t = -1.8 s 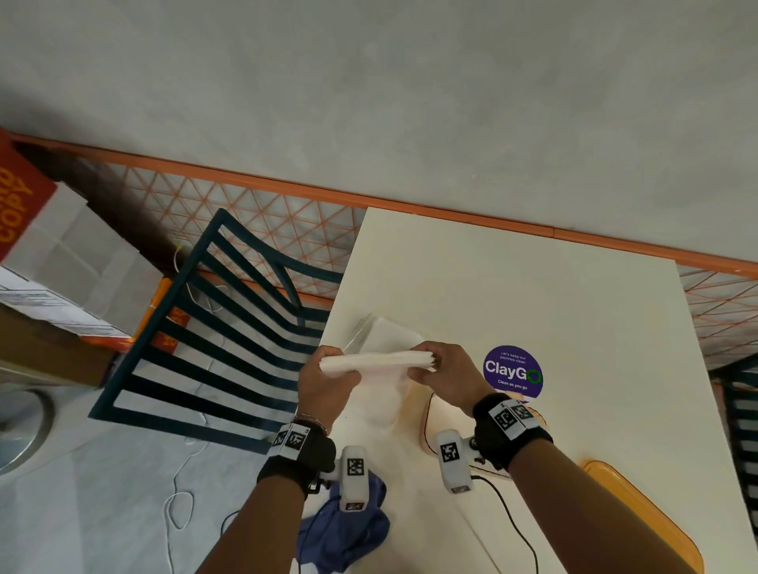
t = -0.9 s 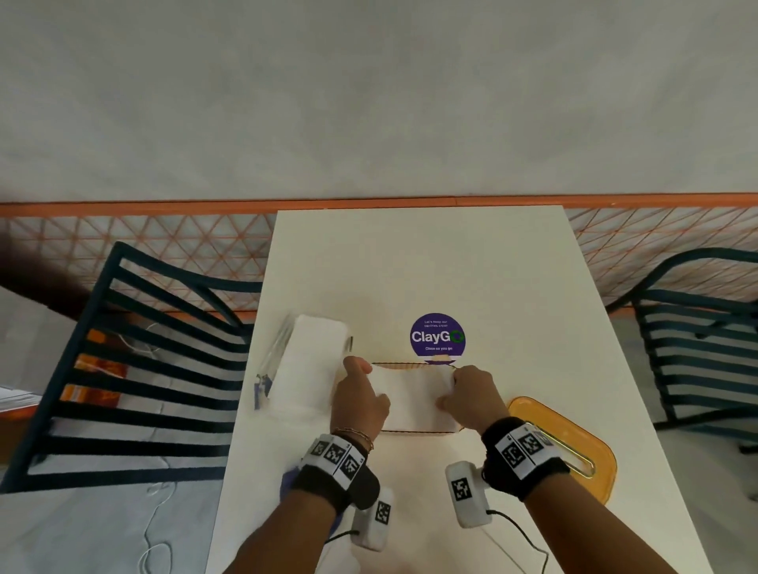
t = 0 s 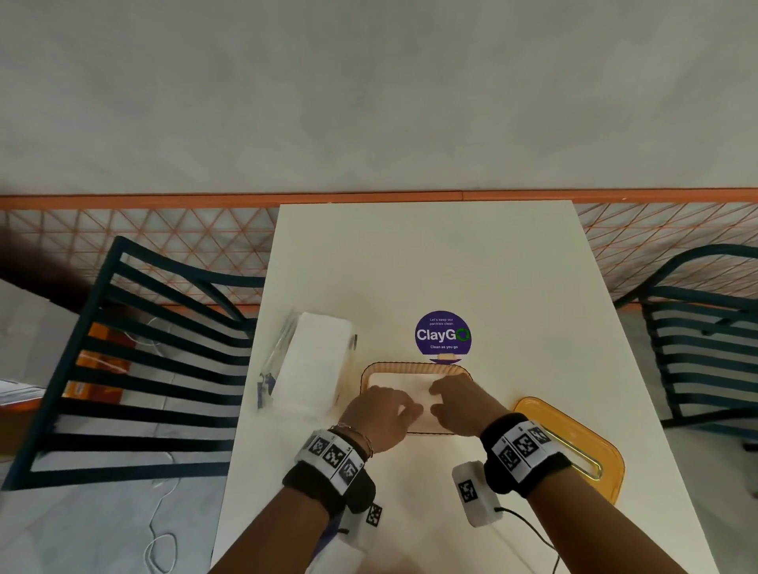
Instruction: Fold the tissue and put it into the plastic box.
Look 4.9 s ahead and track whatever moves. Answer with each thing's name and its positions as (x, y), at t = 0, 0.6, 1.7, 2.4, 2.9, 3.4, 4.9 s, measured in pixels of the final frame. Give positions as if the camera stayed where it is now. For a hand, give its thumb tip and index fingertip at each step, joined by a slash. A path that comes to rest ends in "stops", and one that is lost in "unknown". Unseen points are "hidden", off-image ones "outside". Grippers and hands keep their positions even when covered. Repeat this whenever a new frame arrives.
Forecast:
white tissue bunch: (415, 393) (388, 402) (388, 402) (388, 402) (388, 402) (388, 402) hidden
white tissue bunch: hidden hidden (319, 350) (301, 358) (300, 358) (382, 369) (390, 394)
left hand: (420, 401)/(413, 405) (320, 378)/(281, 358) (316, 367)/(302, 359) (280, 375)/(278, 357) (285, 377)/(276, 353) (350, 370)/(344, 352) (328, 375)/(286, 355)
right hand: (434, 400)/(431, 387) (402, 435)/(404, 361) (390, 426)/(395, 353) (321, 368)/(312, 352) (320, 369)/(312, 354) (407, 374)/(405, 358) (406, 384)/(409, 353)

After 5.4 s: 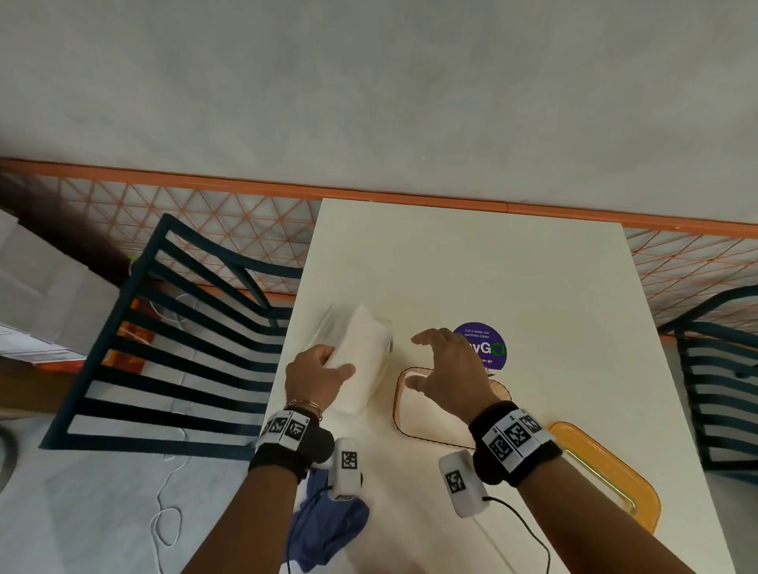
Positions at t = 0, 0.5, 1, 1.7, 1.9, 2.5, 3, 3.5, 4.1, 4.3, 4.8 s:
white tissue bunch: (359, 353) (346, 352) (346, 342) (451, 407) (452, 411) (443, 409) (414, 398) stops
white tissue bunch: hidden hidden hidden hidden hidden hidden hidden hidden (362, 355) (353, 347) (334, 352)
left hand: (354, 366)/(341, 356) (334, 364)/(332, 352) (326, 356)/(317, 333) (422, 398)/(413, 355) (428, 400)/(420, 362) (422, 399)/(433, 382) (362, 379)/(324, 350) (358, 372)/(320, 348) (351, 367)/(344, 357) (340, 365)/(335, 354) (326, 371)/(312, 349)
right hand: (408, 379)/(415, 339) (365, 364)/(358, 347) (371, 350)/(371, 347) (477, 413)/(489, 403) (478, 415)/(493, 404) (469, 418)/(458, 392) (419, 434)/(424, 375) (418, 413)/(426, 362) (385, 379)/(401, 312) (366, 367)/(377, 305) (351, 356)/(360, 346)

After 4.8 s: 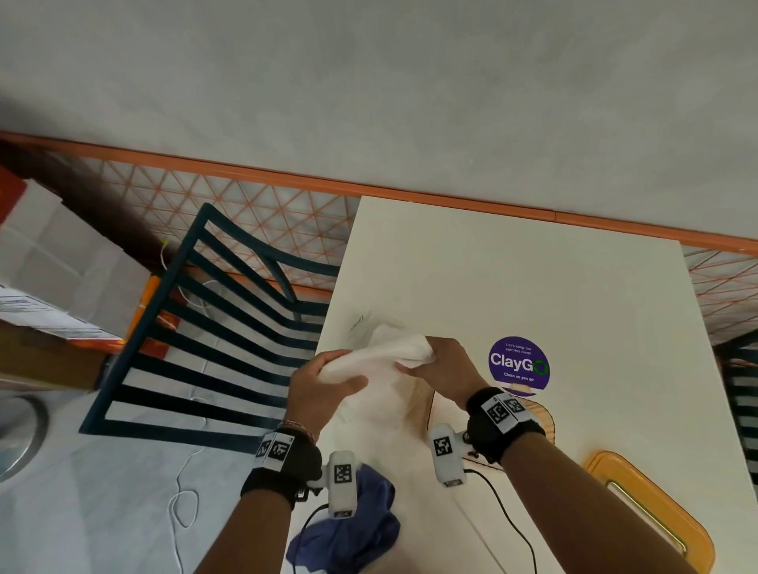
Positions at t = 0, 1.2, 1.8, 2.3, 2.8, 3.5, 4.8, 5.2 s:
white tissue bunch: (377, 361) (413, 407) (378, 348) (382, 354) (384, 357) (385, 358) (471, 420) (471, 421)
left hand: (368, 381)/(354, 356) (395, 397)/(406, 398) (364, 367)/(356, 345) (373, 374)/(359, 343) (370, 380)/(368, 350) (374, 372)/(377, 352) (461, 410)/(455, 377) (475, 440)/(481, 428)
right hand: (395, 366)/(402, 355) (438, 381)/(437, 362) (396, 343)/(401, 336) (410, 379)/(397, 343) (423, 376)/(408, 343) (414, 367)/(404, 347) (517, 426)/(533, 413) (522, 439)/(511, 405)

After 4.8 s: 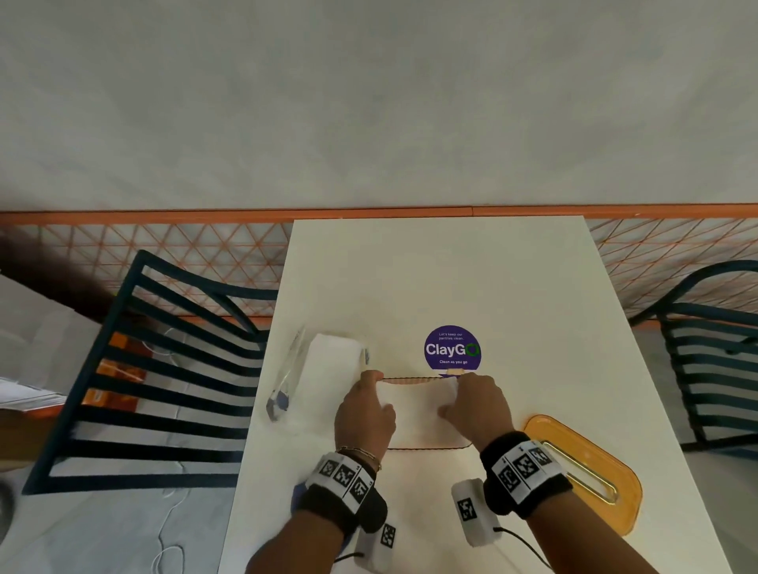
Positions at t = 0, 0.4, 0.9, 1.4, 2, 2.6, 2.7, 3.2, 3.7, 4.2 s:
white tissue bunch: (418, 412) (419, 412) (400, 413) (400, 413) (400, 413) (400, 413) (400, 413) (400, 413) hidden hidden
white tissue bunch: hidden hidden hidden hidden (320, 363) (314, 376) (311, 376) (324, 354) (417, 409) (422, 413)
left hand: (389, 400)/(380, 370) (406, 425)/(413, 414) (330, 386)/(303, 370) (331, 395)/(296, 372) (312, 383)/(306, 375) (302, 391)/(300, 372) (296, 396)/(294, 372) (305, 370)/(300, 350) (389, 402)/(367, 372) (391, 403)/(383, 374)
right hand: (444, 406)/(459, 391) (449, 417)/(438, 387) (411, 428)/(412, 392) (397, 405)/(396, 369) (350, 386)/(365, 327) (345, 379)/(334, 369) (347, 377)/(335, 368) (348, 355)/(350, 347) (447, 401)/(449, 401) (449, 403)/(463, 391)

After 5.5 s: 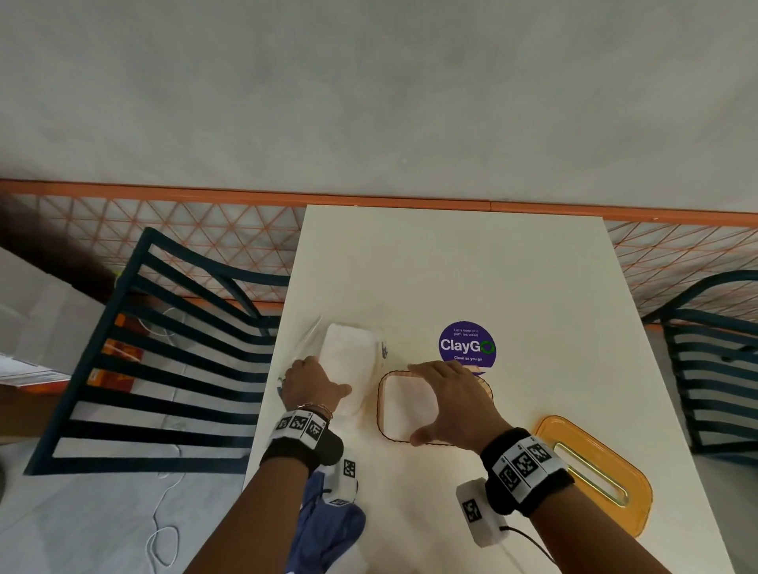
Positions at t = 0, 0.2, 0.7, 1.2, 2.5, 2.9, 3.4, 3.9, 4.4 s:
white tissue bunch: hidden hidden (356, 360) (342, 353) (361, 347) (434, 404) (426, 407) (427, 408) (413, 410)
left hand: (352, 388)/(313, 362) (351, 384)/(319, 368) (337, 374)/(326, 364) (320, 364)/(312, 353) (325, 348)/(323, 335) (408, 396)/(381, 369) (408, 409)/(375, 368) (409, 430)/(419, 393) (349, 388)/(313, 364)
right hand: (409, 440)/(412, 364) (409, 439)/(412, 362) (376, 381)/(389, 316) (350, 364)/(343, 343) (382, 343)/(383, 333) (468, 401)/(472, 397) (461, 410)/(479, 400) (467, 432)/(453, 395) (431, 407)/(432, 376)

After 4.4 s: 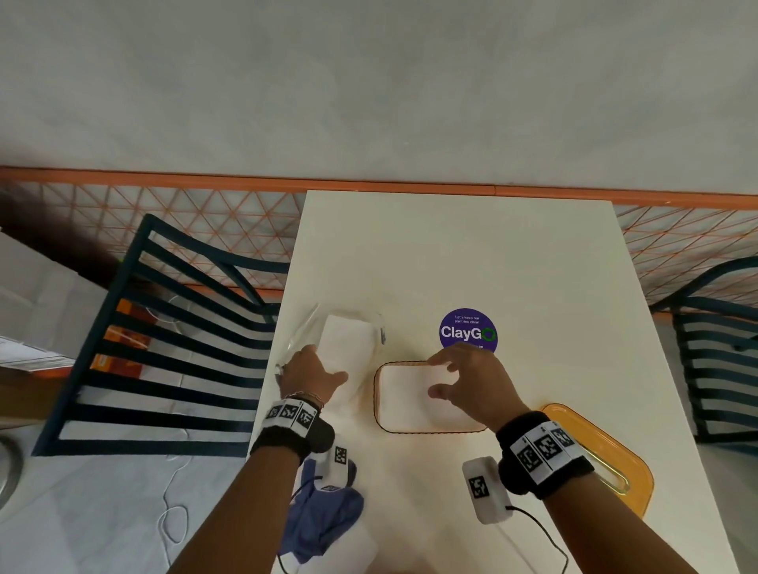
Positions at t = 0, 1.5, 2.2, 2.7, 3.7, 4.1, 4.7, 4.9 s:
white tissue bunch: hidden (348, 346) (334, 343) (426, 381) (439, 397) (432, 397) (420, 397) (420, 397)
left hand: (348, 374)/(312, 350) (334, 358)/(331, 347) (319, 357)/(315, 338) (390, 371)/(369, 339) (421, 414)/(430, 384) (399, 411)/(416, 380) (346, 369)/(333, 347) (355, 379)/(318, 348)
right hand: (428, 394)/(430, 363) (369, 363)/(369, 303) (366, 343)/(357, 338) (450, 374)/(456, 367) (468, 413)/(462, 383) (466, 414)/(456, 380) (452, 418)/(449, 370) (448, 418)/(444, 368)

